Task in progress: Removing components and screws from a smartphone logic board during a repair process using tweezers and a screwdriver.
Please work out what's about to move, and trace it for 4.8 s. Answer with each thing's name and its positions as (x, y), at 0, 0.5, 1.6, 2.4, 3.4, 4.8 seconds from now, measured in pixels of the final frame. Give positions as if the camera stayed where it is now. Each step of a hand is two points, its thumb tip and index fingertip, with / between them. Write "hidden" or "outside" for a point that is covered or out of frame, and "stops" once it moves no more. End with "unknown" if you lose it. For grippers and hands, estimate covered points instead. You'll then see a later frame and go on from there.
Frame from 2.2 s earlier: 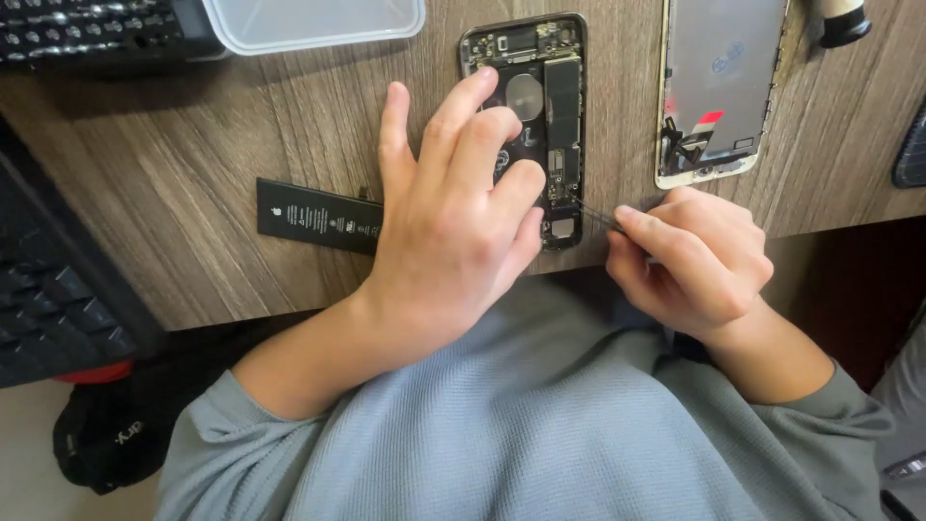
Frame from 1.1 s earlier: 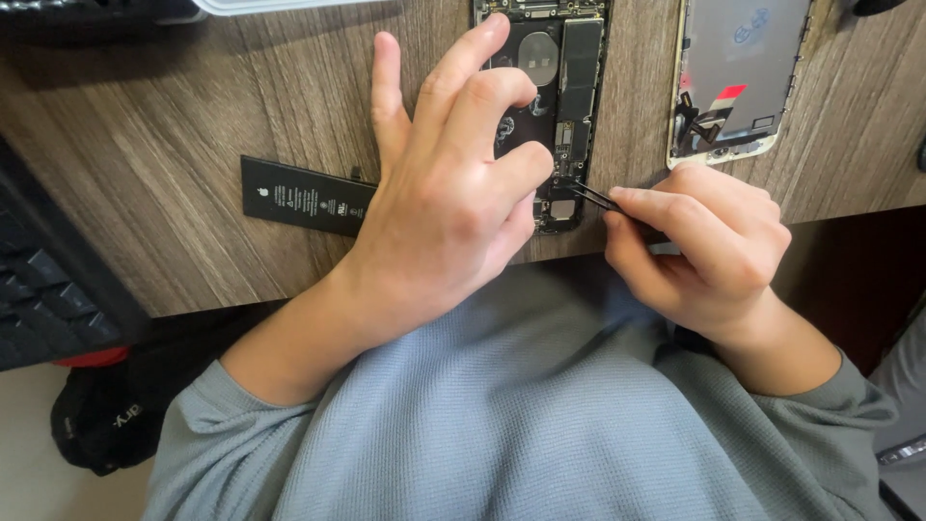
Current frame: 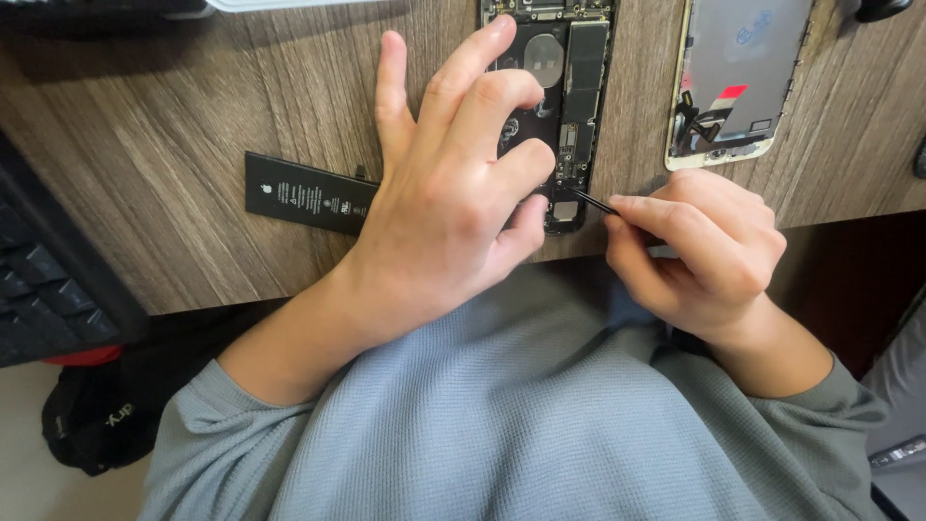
left hand: (534, 182)/(521, 182) (543, 161)/(530, 172) (542, 156)/(536, 164) (537, 145)/(532, 162) (543, 143)/(536, 155) (533, 143)/(535, 156)

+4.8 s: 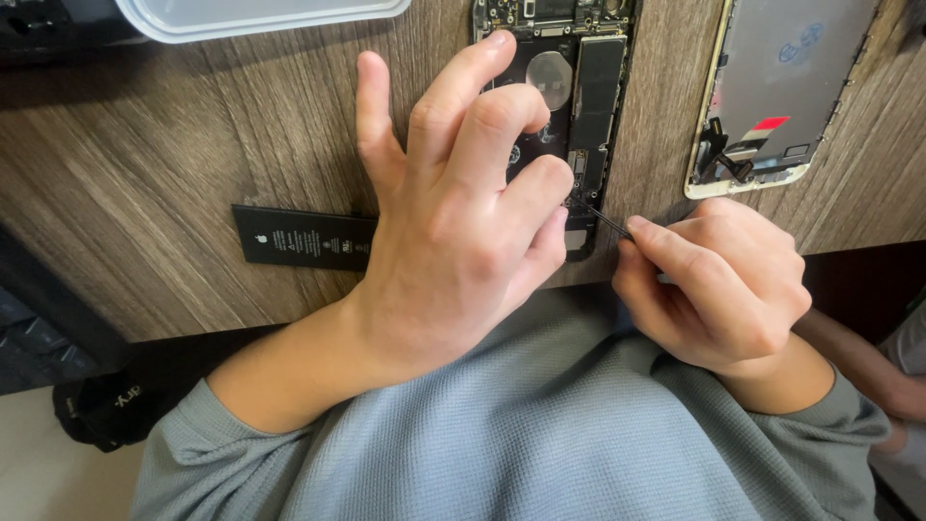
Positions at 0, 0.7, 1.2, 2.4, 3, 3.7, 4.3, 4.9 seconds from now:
black curved tweezers: (628, 234) (629, 238) (629, 236) (623, 238) (659, 241) (628, 240) stops
left hand: (538, 176)/(540, 197) (543, 173)/(542, 196) (543, 173)/(541, 195) (539, 169)/(541, 200) (549, 179)/(543, 203) (531, 182)/(545, 200) (544, 183)/(547, 199) (555, 189)/(551, 192)
right hand: (633, 231)/(636, 229) (635, 231)/(641, 233) (636, 230)/(640, 231) (638, 232)/(634, 243) (676, 230)/(675, 246) (640, 232)/(638, 238) stops

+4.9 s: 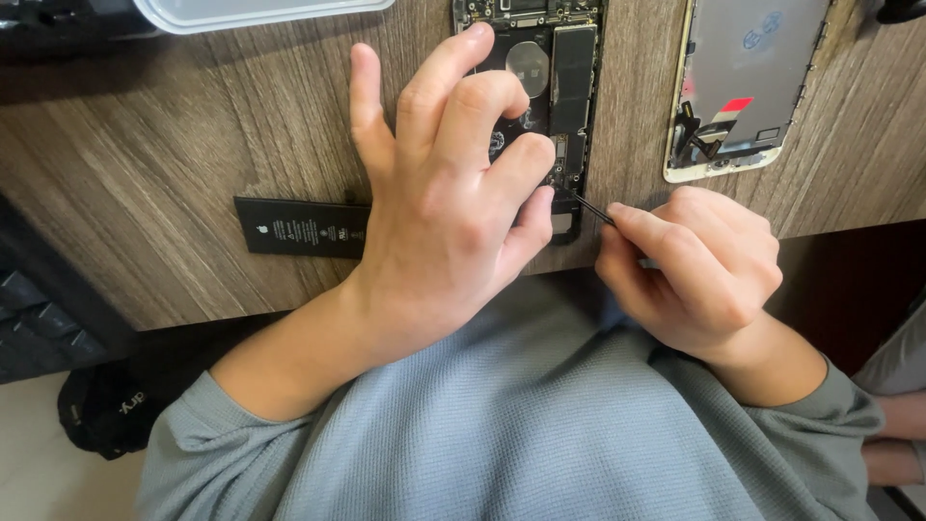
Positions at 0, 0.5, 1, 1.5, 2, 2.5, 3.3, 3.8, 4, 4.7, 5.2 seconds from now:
opened black smartphone housing: (527, 116) (527, 116) (527, 116) (527, 116) (527, 116) (527, 116) (527, 116) (554, 125) (559, 133) (560, 146) (558, 164)
black curved tweezers: (609, 220) (606, 217) (602, 215) (608, 219) (605, 217) (607, 213) (607, 217) (608, 231) (609, 237) (611, 260) (596, 232)
left hand: (536, 171)/(530, 170) (532, 163)/(530, 169) (528, 154)/(533, 164) (524, 148)/(530, 167) (521, 146)/(532, 167) (520, 146)/(529, 169) (523, 152)/(532, 168) (546, 170)/(528, 214) (584, 246)/(527, 203) (508, 222)/(507, 216) (503, 220)/(499, 226)

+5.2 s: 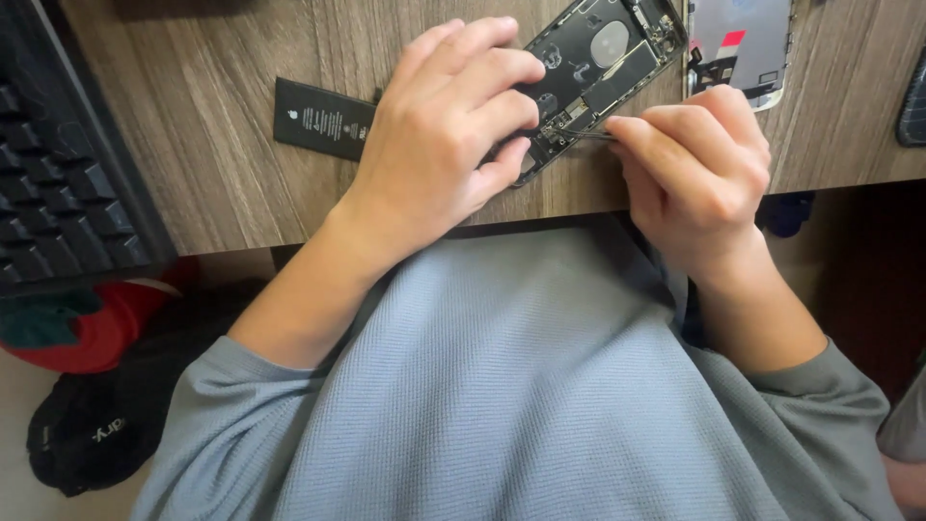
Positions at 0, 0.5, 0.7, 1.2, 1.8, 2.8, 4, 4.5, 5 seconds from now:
left hand: (528, 128)/(526, 122) (532, 136)/(522, 137) (533, 135)/(524, 135) (532, 136)/(527, 137) (533, 136)/(528, 138) (534, 131)/(528, 141) (506, 182)/(486, 118) (531, 167)/(521, 142) (493, 175)/(501, 113)

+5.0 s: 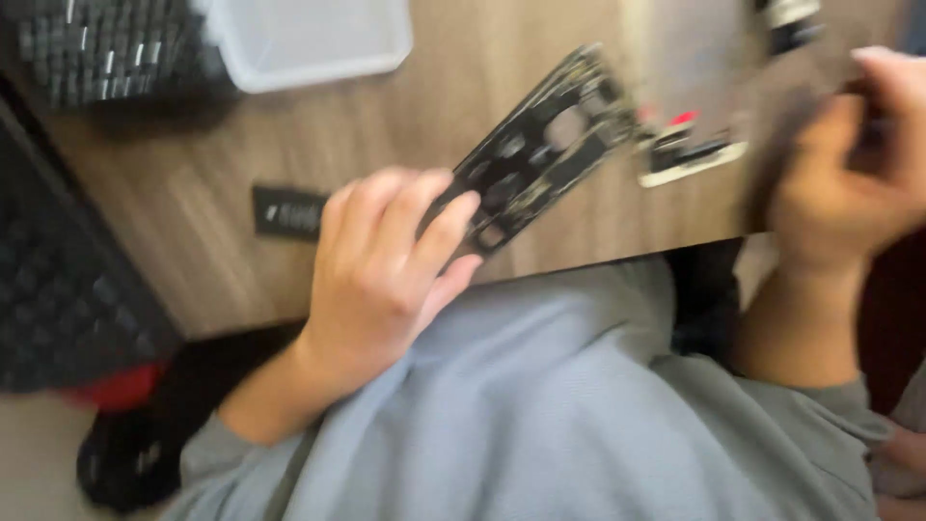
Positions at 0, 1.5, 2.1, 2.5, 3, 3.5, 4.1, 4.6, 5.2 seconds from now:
opened black smartphone housing: (535, 153) (515, 137) stops
small black phone bracket: hidden hidden hidden hidden (501, 231) (491, 245) (486, 271) (494, 257) (502, 242)
left hand: (468, 246)/(464, 202) (457, 282)/(450, 282) (452, 258)/(437, 269) (445, 252)/(435, 262) (474, 235)/(475, 224) (476, 239)/(465, 250) (465, 287)/(472, 279) (444, 273)/(445, 269) (451, 228)/(453, 231)

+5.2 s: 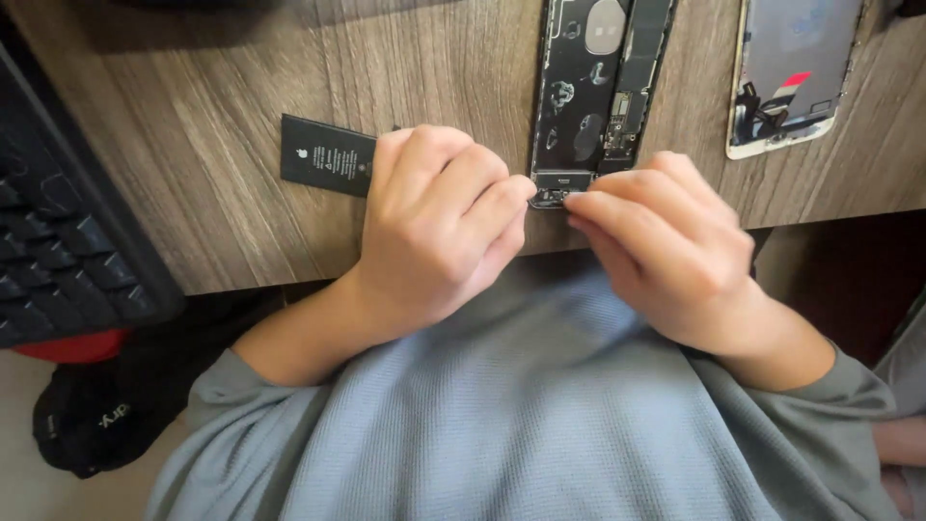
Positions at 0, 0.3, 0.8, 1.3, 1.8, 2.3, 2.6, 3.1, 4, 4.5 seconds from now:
small black phone bracket: (567, 205) (546, 201) (551, 209) (556, 216) (561, 225) (560, 221) (560, 230) (558, 262) (558, 263) (556, 283)
left hand: (515, 184)/(517, 188) (516, 179)/(514, 186) (537, 187)/(536, 191) (543, 193)/(538, 209) (552, 229)/(538, 222) (548, 210)/(538, 208) (532, 190)/(518, 199) (531, 208)/(526, 209) (551, 257)/(542, 248) (559, 276)/(544, 262)
right hand: (580, 205)/(578, 199) (561, 197)/(565, 191) (657, 200)/(664, 183) (780, 157)/(782, 147) (577, 229)/(584, 205) (582, 218)/(589, 202) (590, 226)/(599, 208) (566, 250)/(570, 242) (568, 262)/(571, 247) (563, 292)/(566, 267)

